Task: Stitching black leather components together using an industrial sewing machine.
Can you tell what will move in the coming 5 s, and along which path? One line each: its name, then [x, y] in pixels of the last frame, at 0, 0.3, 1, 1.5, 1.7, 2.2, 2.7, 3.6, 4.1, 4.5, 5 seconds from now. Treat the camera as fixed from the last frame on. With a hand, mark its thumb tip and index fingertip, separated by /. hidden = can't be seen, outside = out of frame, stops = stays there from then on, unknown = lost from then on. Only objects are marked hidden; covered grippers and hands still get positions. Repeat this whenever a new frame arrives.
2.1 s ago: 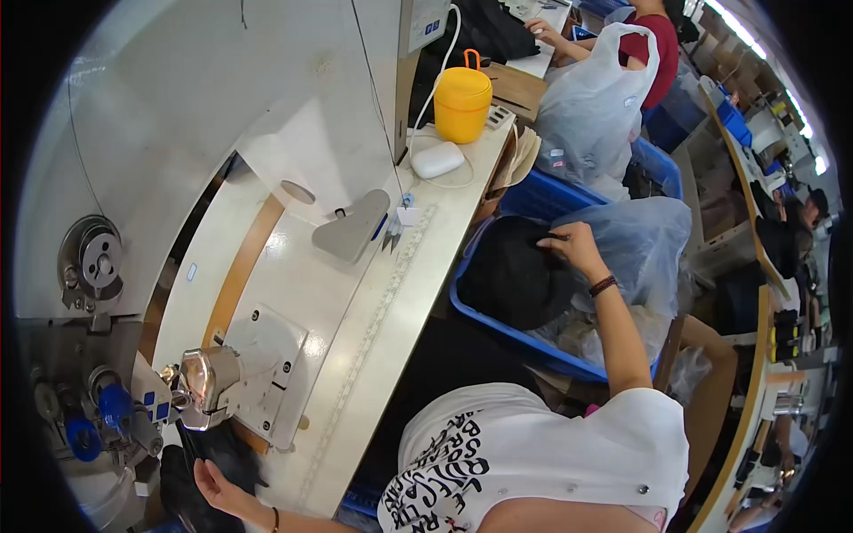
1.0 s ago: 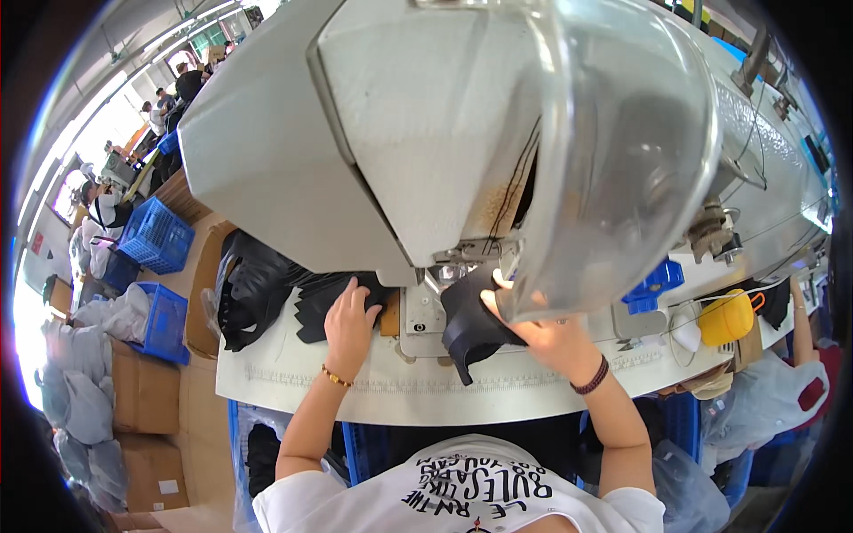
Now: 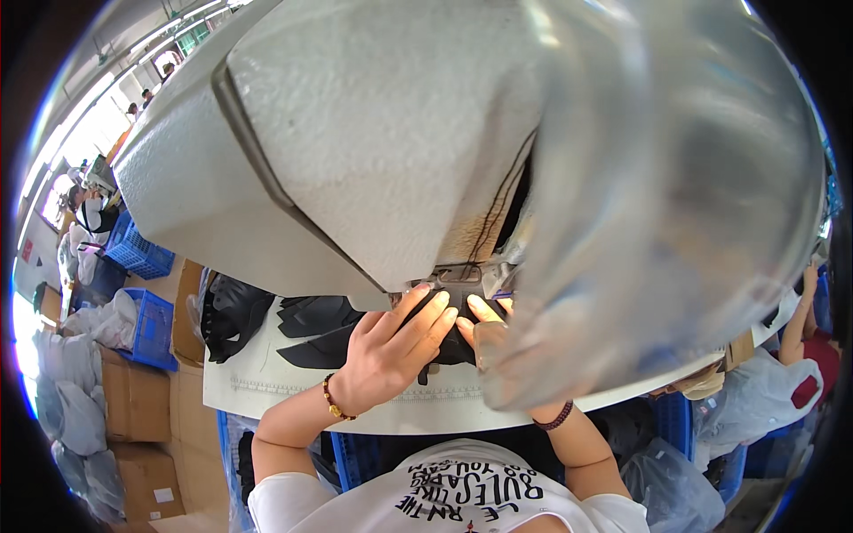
black shoe upper: [456, 330] [450, 342] [450, 340] [446, 337] [443, 337] [446, 342] [460, 339] [459, 355] [462, 346] [459, 323] [470, 327]
black leather overlay piece: [340, 346] [327, 346] [334, 330] [335, 325] [330, 338] [330, 332] [343, 356] [432, 331] [432, 347] [418, 322] [421, 298]
left hand: [430, 341]/[447, 312] [424, 337]/[443, 306] [415, 328]/[441, 296] [409, 322]/[441, 293] [407, 312]/[435, 291] [408, 325]/[434, 303] [429, 330]/[442, 301] [453, 387]/[434, 321] [427, 352]/[441, 318] [439, 357]/[449, 334] [437, 348]/[452, 315]
right hand: [480, 352]/[474, 341] [479, 352]/[461, 327] [476, 337]/[466, 324] [484, 349]/[471, 332] [476, 330]/[463, 314] [498, 340]/[476, 320] [494, 325]/[488, 306] [521, 323]/[524, 292] [475, 364]/[483, 329] [480, 370]/[483, 358] [482, 354]/[486, 328]

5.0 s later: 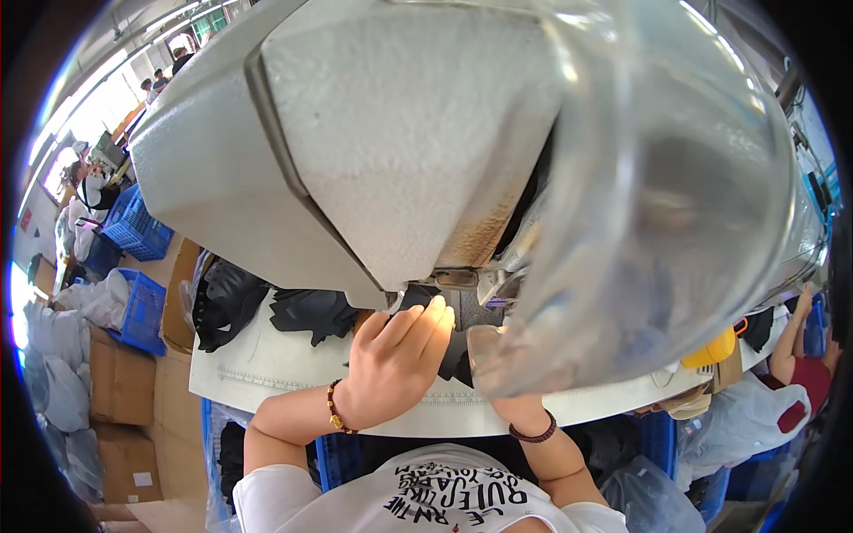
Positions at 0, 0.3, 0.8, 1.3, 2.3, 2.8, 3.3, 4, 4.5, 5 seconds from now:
black shoe upper: [461, 333] [454, 330] [459, 367] [450, 331] [464, 332] [455, 324] [464, 301] [457, 331] [442, 335] [446, 335]
black leather overlay piece: [414, 301] [417, 343] [408, 315] [413, 311] [409, 301] hidden hidden [449, 349] [426, 346] [430, 357]
left hand: [427, 351]/[444, 320] [405, 362]/[426, 315] [432, 370]/[446, 352] [430, 375]/[447, 345] [434, 338]/[456, 306] [424, 333]/[439, 309] [437, 338]/[442, 318] [420, 332]/[442, 303] [394, 294]/[426, 281] [412, 319]/[434, 297]
right hand: [471, 360]/[477, 336] [470, 357]/[475, 332] [474, 356]/[479, 334] [473, 360]/[477, 349] [487, 334]/[480, 328] [456, 332]/[460, 328] [438, 337]/[436, 328] [513, 320]/[503, 295] [466, 368]/[473, 337] [462, 359]/[462, 326]

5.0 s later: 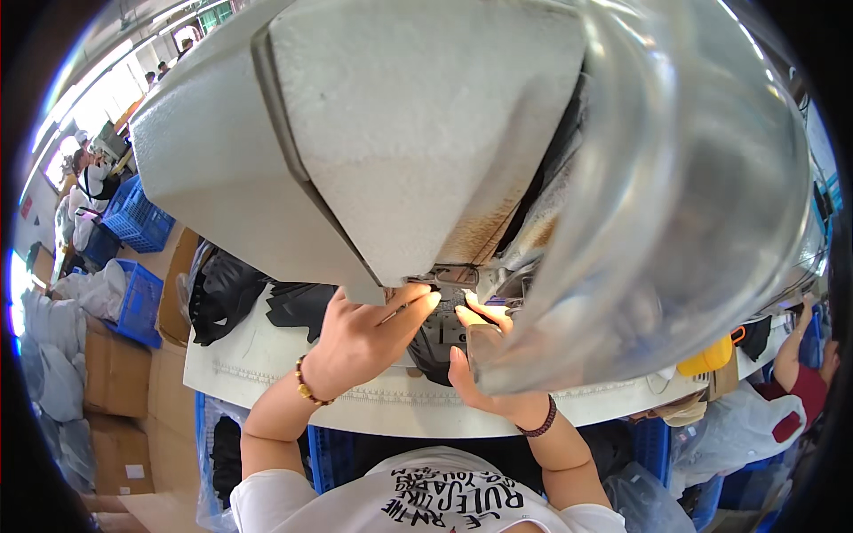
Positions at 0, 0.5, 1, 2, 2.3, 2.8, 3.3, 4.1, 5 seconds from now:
black shoe upper: [441, 336] [429, 352] [439, 344] [447, 352] [443, 351] [456, 356] [441, 332] [427, 341] [445, 325]
black leather overlay piece: [425, 357] [424, 362] [430, 367] [437, 372] [433, 371] [444, 371] [431, 342] hidden [424, 371]
left hand: [407, 319]/[430, 297] [408, 324]/[425, 305] [413, 326]/[421, 303] [426, 318]/[429, 295] [424, 319]/[429, 297] [412, 298]/[401, 267] [397, 317]/[424, 301] [411, 321]/[413, 320] [415, 344]/[438, 317]
right hand: [457, 360]/[458, 327] [458, 362]/[462, 343] [460, 358]/[464, 325] [466, 336]/[467, 321] [456, 356]/[467, 302] unknown

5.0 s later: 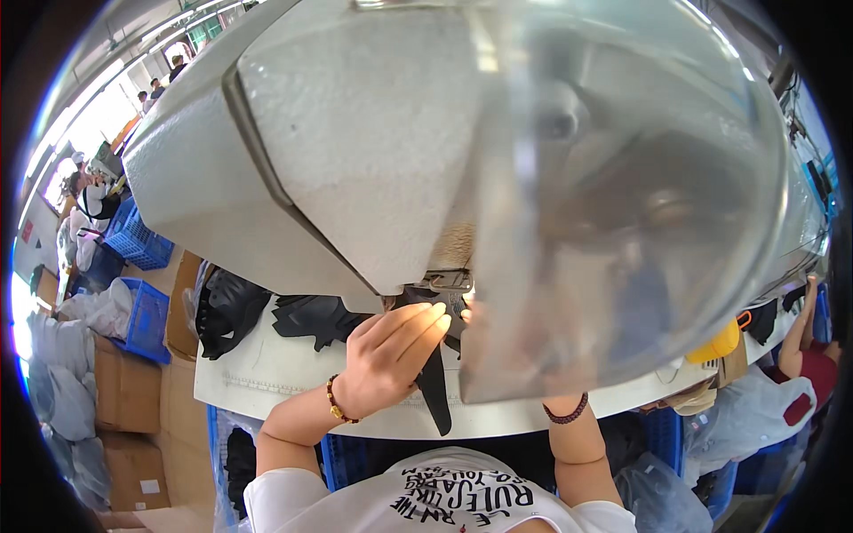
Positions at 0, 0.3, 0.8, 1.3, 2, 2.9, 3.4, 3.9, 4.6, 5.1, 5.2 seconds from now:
black shoe upper: [450, 326] [453, 330] [449, 347] hidden hidden hidden hidden hidden [455, 331] [445, 319] [445, 318]
black leather overlay piece: [432, 373] [449, 381] [426, 396] [442, 412] [435, 373] [393, 377] hidden hidden hidden hidden hidden
left hand: [422, 347]/[443, 319] [430, 347]/[448, 322] [417, 353]/[433, 335] [429, 352]/[445, 336] [415, 336]/[438, 321] [409, 339]/[430, 288] [424, 341]/[431, 326] [423, 349]/[433, 339] [434, 333]/[441, 315] [415, 321]/[428, 301] [413, 318]/[426, 299]
right hand: [487, 347]/[474, 330] [499, 344]/[486, 322] [497, 333]/[476, 315] [499, 336]/[481, 318] [499, 331]/[490, 312] [479, 340]/[459, 314] [450, 370]/[446, 362] [448, 378]/[433, 367] [472, 343]/[475, 305] [474, 349]/[468, 323] [473, 329]/[465, 298]

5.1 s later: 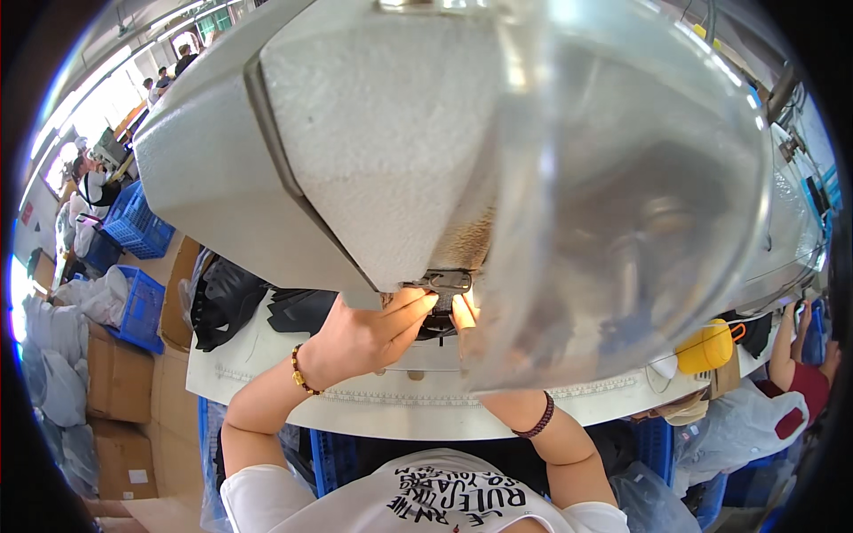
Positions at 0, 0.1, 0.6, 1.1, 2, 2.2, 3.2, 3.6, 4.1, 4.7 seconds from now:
black shoe upper: [441, 320] [441, 319] [443, 323] [445, 327] [449, 328] [449, 343] [441, 330] [446, 341] [444, 330] [426, 327]
black leather overlay piece: hidden hidden hidden hidden [440, 367] [443, 365] [420, 342] [415, 305] [406, 301] [397, 312]
left hand: [411, 321]/[425, 301] [409, 318]/[422, 299] [418, 323]/[428, 301] [394, 334]/[409, 313] [419, 331]/[434, 311] [425, 331]/[435, 311] [414, 353]/[428, 315] [437, 360]/[441, 320] [422, 343]/[436, 308] [426, 353]/[438, 339]
right hand: [468, 351]/[463, 325] [468, 331]/[462, 300] [465, 332]/[465, 324] [473, 337]/[470, 312] [471, 334]/[472, 324] [468, 337]/[469, 324] [458, 342]/[465, 313] [483, 325]/[476, 309] [499, 320]/[487, 301] [483, 339]/[477, 324]

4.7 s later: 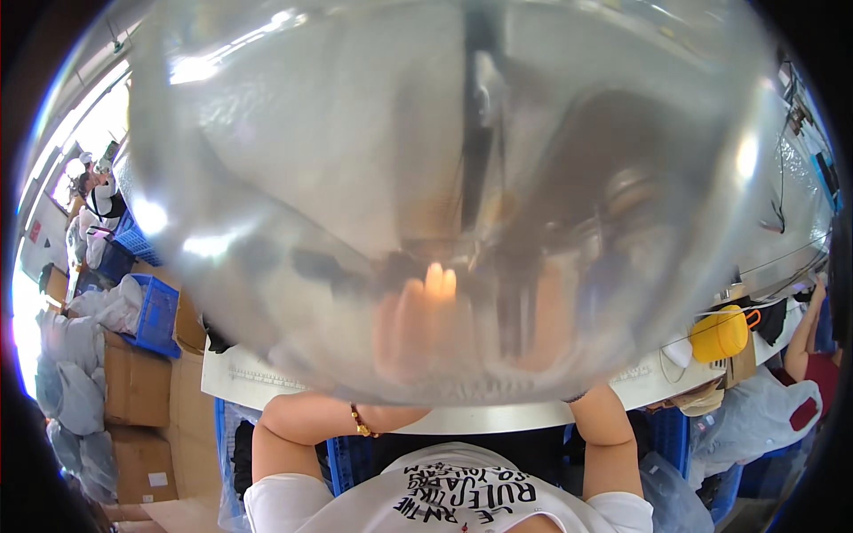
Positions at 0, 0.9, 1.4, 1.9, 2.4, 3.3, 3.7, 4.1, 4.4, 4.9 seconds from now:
black shoe upper: [430, 321] [406, 318] [483, 318] [469, 325] [454, 333] [458, 351] [466, 351] [462, 359] [462, 361] [465, 354]
black leather overlay piece: [400, 307] [389, 323] hidden hidden hidden [438, 356] [444, 355] [435, 333] [438, 348] [448, 352]
left hand: [430, 347]/[441, 332] [464, 342]/[464, 322] [448, 333]/[455, 300] [440, 337]/[453, 314] [429, 330]/[448, 305] [422, 338]/[436, 316] [415, 323]/[432, 302] [405, 330]/[417, 320] [408, 343]/[424, 333] [414, 350]/[426, 335]
right hand: [490, 331]/[483, 317] [497, 319]/[496, 293] [497, 334]/[494, 328] [472, 354]/[465, 346] [504, 328]/[501, 305] [479, 338]/[480, 316] [480, 341]/[486, 313] [486, 350]/[481, 333] [485, 349]/[478, 337] [494, 347]/[496, 327]

